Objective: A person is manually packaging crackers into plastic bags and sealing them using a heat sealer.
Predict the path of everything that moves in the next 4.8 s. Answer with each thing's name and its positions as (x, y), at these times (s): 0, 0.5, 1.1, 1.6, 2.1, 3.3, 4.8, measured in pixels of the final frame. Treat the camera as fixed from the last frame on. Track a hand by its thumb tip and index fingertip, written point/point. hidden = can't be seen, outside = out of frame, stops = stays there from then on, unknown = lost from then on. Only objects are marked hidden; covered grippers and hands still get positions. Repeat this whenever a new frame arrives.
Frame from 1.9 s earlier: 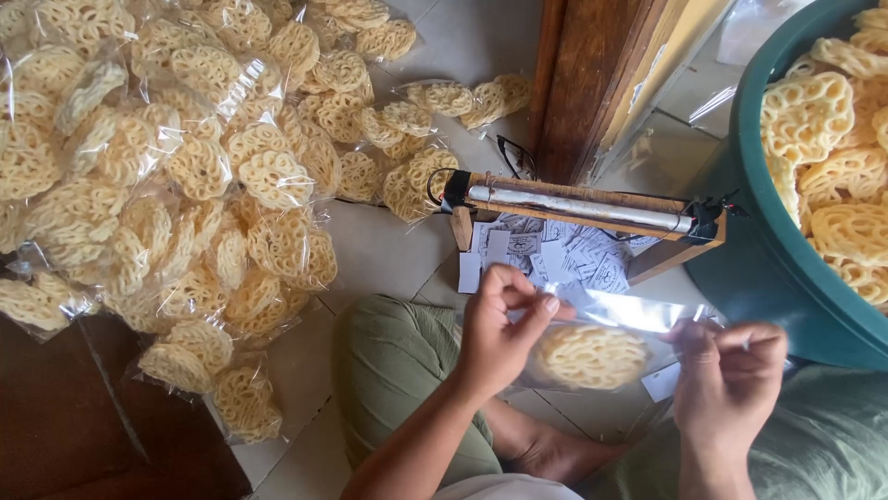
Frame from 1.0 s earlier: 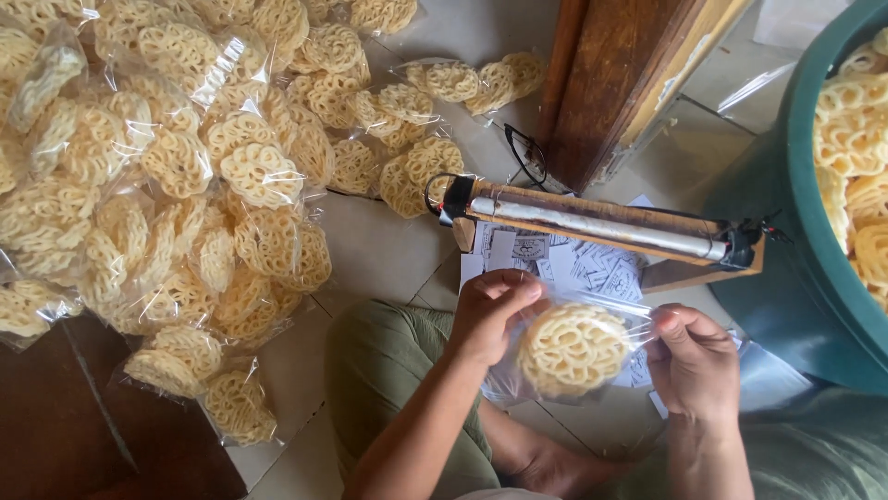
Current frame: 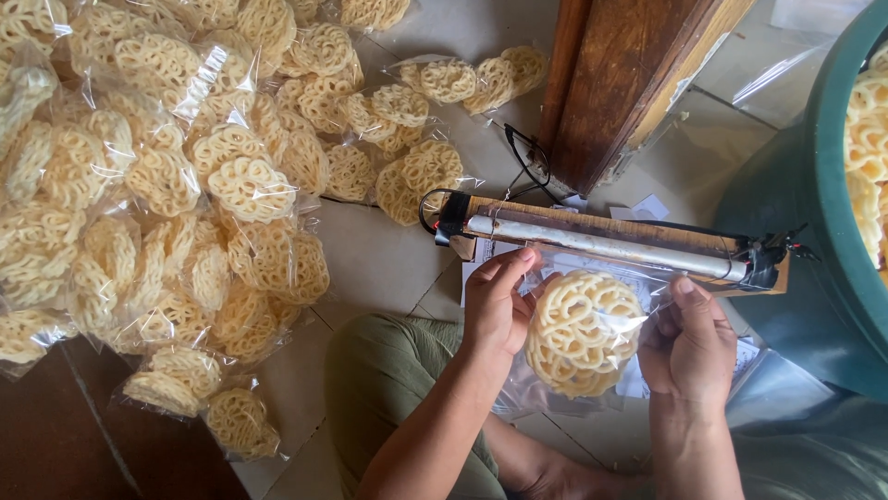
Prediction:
clear bag of crackers: (586, 331) (594, 364) (146, 235) hidden hidden hidden hidden
clear plastic bag: hidden hidden (535, 385) (539, 361) (590, 443) (602, 474) outside
left hand: (522, 257)/(523, 258) (528, 324)/(528, 324) (125, 374)/(145, 324) (559, 377)/(544, 385) (599, 438)/(633, 418) outside outside
right hand: (688, 285)/(684, 289) (708, 348)/(729, 365) (730, 445)/(727, 434) (696, 447)/(694, 431) (654, 474)/(666, 403) outside outside

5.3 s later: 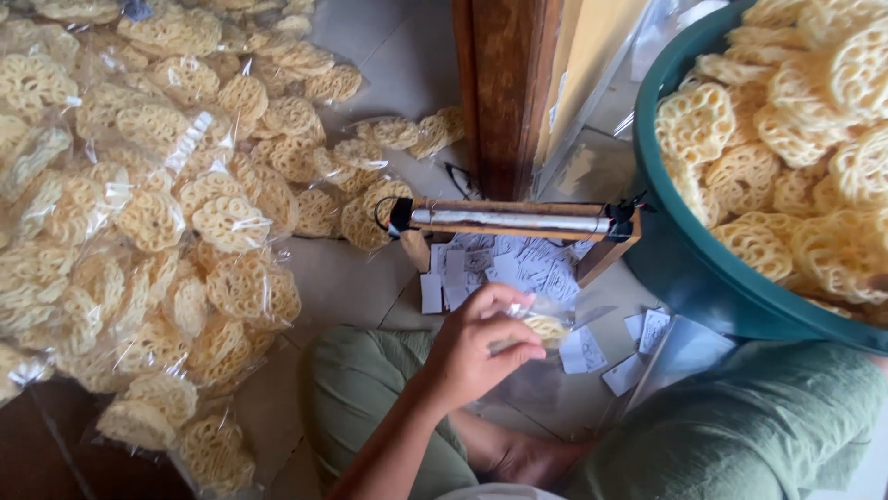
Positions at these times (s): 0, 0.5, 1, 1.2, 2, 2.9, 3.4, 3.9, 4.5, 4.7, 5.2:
clear plastic bag: (534, 333) (533, 316) (545, 341) (538, 346) (524, 374) (603, 401) (610, 414) (566, 407) (536, 392) (529, 387) (528, 350)
round lattice cracker: (538, 331) (499, 295) (499, 330) (499, 345) (499, 405) (584, 436) (587, 452) (553, 432) (538, 422) (527, 401) (525, 381)
round lattice cracker: hidden (844, 200) (598, 327) (589, 329) (566, 352) (623, 356) (627, 373) (579, 379) (538, 385) (531, 380) (532, 336)
left hand: (543, 353)/(535, 345) (560, 347)/(550, 347) (574, 353)/(575, 346) (565, 356)/(560, 348) (522, 388)/(512, 292) (557, 450)/(568, 406) (559, 461)/(594, 393) (535, 432)/(560, 367) (514, 435)/(505, 329) (489, 363)/(494, 340) (494, 285)/(485, 276)

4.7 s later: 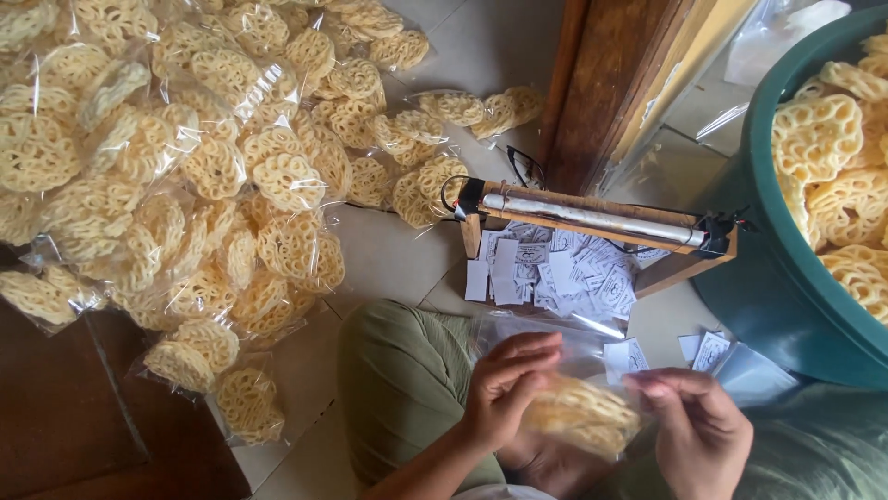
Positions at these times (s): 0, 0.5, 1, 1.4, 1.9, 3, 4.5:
clear plastic bag: (583, 410) (581, 368) (585, 307) (582, 325) (593, 316) (598, 312) hidden
round lattice cracker: (580, 425) (574, 400) (582, 313) (575, 358) (588, 346) (589, 341) hidden
round lattice cracker: (586, 403) (587, 354) (584, 300) (590, 302) (598, 291) (603, 288) hidden
left hand: (544, 379)/(555, 356) (552, 294)/(543, 282) (549, 304)/(554, 291) (554, 243)/(547, 242) (551, 229)/(543, 235) (552, 228)/(546, 233) (565, 363)/(556, 365)
right hand: (655, 390)/(656, 383) (671, 317)/(695, 316) (641, 313)/(640, 302) (672, 270)/(666, 278) (680, 253)/(680, 274) (689, 257)/(686, 269) (695, 376)/(687, 347)

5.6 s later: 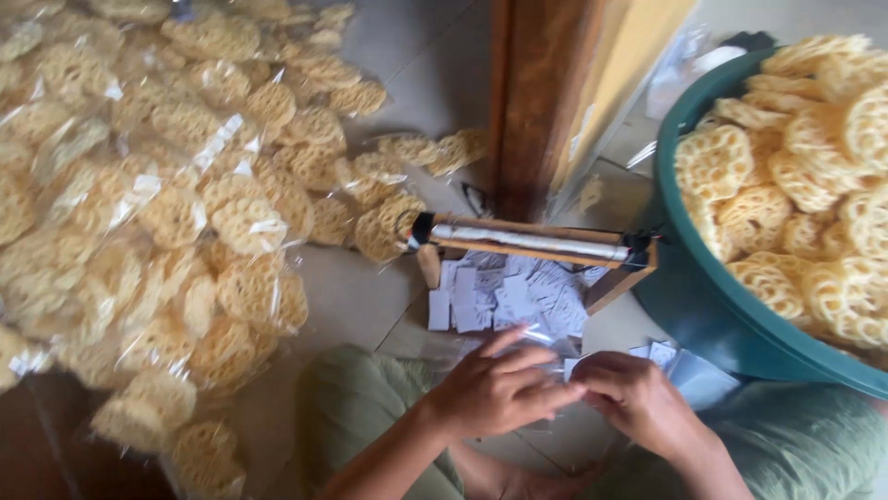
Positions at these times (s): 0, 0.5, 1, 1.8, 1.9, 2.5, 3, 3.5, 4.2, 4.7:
clear plastic bag: (534, 364) (568, 362) (530, 366) (535, 369) (542, 372) (553, 370) (567, 379) (567, 379) (484, 332) (505, 349)
round lattice cracker: hidden hidden (586, 308) (570, 346) (567, 352) (554, 383) (545, 397) (541, 400) (490, 367) (492, 384)
round lattice cracker: hidden hidden hidden hidden hidden (640, 271) (581, 372) (583, 353) (472, 330) (500, 349)
left hand: (548, 394)/(566, 373) (555, 375)/(534, 369) (538, 361)/(547, 356) (546, 366)/(548, 361) (547, 367)/(551, 362) (556, 365)/(562, 355) (559, 368)/(570, 335) (526, 402)/(539, 348) (477, 350)/(472, 317) (486, 355)/(491, 331)
right hand: (587, 395)/(579, 387) (817, 320)/(868, 234) (626, 324)/(647, 281) (700, 195)/(742, 171) (692, 210)/(735, 180) (687, 287)/(714, 228) (590, 361)/(565, 329) (610, 311)/(600, 314) (570, 365)/(585, 356) (605, 379)/(614, 370)

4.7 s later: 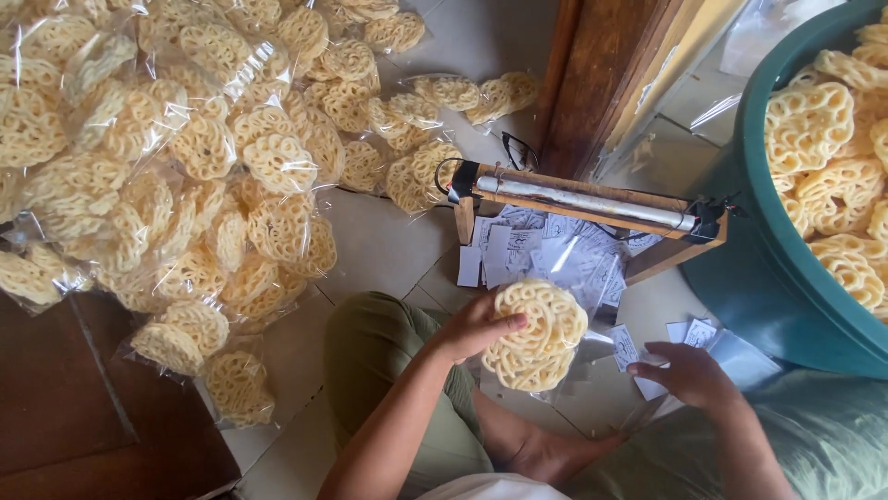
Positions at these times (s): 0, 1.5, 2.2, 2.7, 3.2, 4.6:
clear plastic bag: (544, 319) (576, 318) (564, 298) (566, 293) (583, 304) (91, 101)
round lattice cracker: (527, 354) (576, 320) (561, 319) (562, 312) (581, 292) hidden
round lattice cracker: (538, 319) (576, 310) (564, 286) (568, 279) (581, 293) (89, 96)
left hand: (525, 324)/(530, 300) (529, 298)/(529, 293) (514, 224)/(513, 227) (517, 215)/(517, 218) (565, 293)/(562, 289) (590, 356)/(597, 346)
right hand: (639, 358)/(648, 349) (631, 307)/(630, 303) (646, 245)/(641, 245) (649, 237)/(644, 241) (595, 315)/(619, 295) (624, 390)/(605, 346)

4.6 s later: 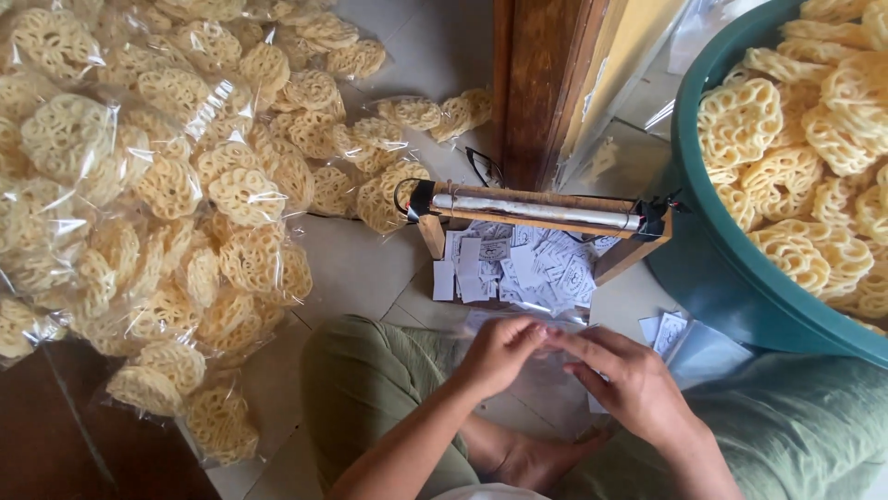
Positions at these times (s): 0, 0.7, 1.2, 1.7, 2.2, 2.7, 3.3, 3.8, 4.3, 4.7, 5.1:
clear plastic bag: (544, 364) (541, 356) (559, 349) (565, 336) (576, 359) (578, 335) (564, 342) (549, 359) (537, 433) (547, 407) (538, 412)
round lattice cracker: hidden hidden hidden hidden (596, 347) (584, 339) hidden hidden (509, 466) (529, 437) (528, 473)
round lattice cracker: hidden hidden hidden hidden hidden hidden hidden (610, 279) (563, 401) (564, 388) (553, 406)
left hand: (546, 347)/(553, 337) (554, 342)/(559, 341) (537, 358)/(526, 360) (550, 344)/(546, 342) (576, 365)/(583, 362) (580, 355)/(581, 351) (567, 348)/(565, 349) (555, 352)/(564, 339) (560, 385)/(561, 374) (518, 438)/(525, 382) (517, 449)/(540, 387)
right hand: (578, 376)/(555, 336) (595, 367)/(592, 335) (726, 278)/(724, 259) unknown

